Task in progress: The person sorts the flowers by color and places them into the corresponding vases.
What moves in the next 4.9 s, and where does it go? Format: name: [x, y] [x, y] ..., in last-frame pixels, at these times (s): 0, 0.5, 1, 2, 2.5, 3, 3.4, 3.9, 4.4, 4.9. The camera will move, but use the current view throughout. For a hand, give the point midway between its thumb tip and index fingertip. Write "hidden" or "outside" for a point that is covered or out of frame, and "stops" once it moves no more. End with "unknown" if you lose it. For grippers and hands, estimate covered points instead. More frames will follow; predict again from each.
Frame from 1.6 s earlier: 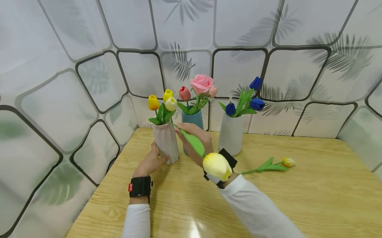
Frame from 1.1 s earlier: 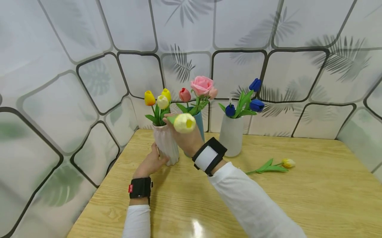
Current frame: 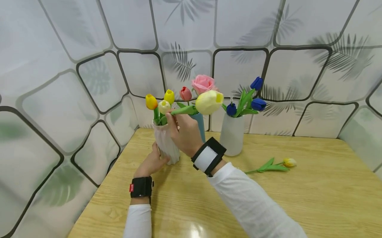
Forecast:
pale yellow tulip: [193, 109] [189, 108] [171, 109] [159, 102] [157, 113] stops
pale yellow tulip: [269, 167] [269, 167] [269, 167] [269, 167] [269, 167] [269, 167] [269, 167] [272, 167] [264, 159] [262, 161]
right hand: [167, 116] [167, 117] [165, 124] [165, 129] [180, 154] [221, 163] [238, 169] [242, 179] [244, 166] [245, 165]

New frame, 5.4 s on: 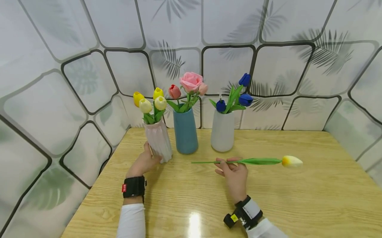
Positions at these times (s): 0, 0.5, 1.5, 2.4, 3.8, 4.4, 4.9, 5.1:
pale yellow tulip: [258, 161] [229, 179] [186, 124] [170, 95] [169, 91] [171, 96] [165, 109] [165, 108]
right hand: [223, 160] [196, 154] [164, 122] [159, 112] [160, 113] [158, 114] [154, 121] [156, 123]

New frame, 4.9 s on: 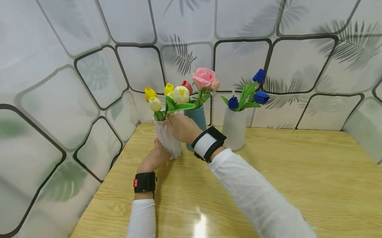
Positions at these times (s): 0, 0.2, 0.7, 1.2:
right hand: [165, 118] [166, 120] [167, 119] [176, 137]

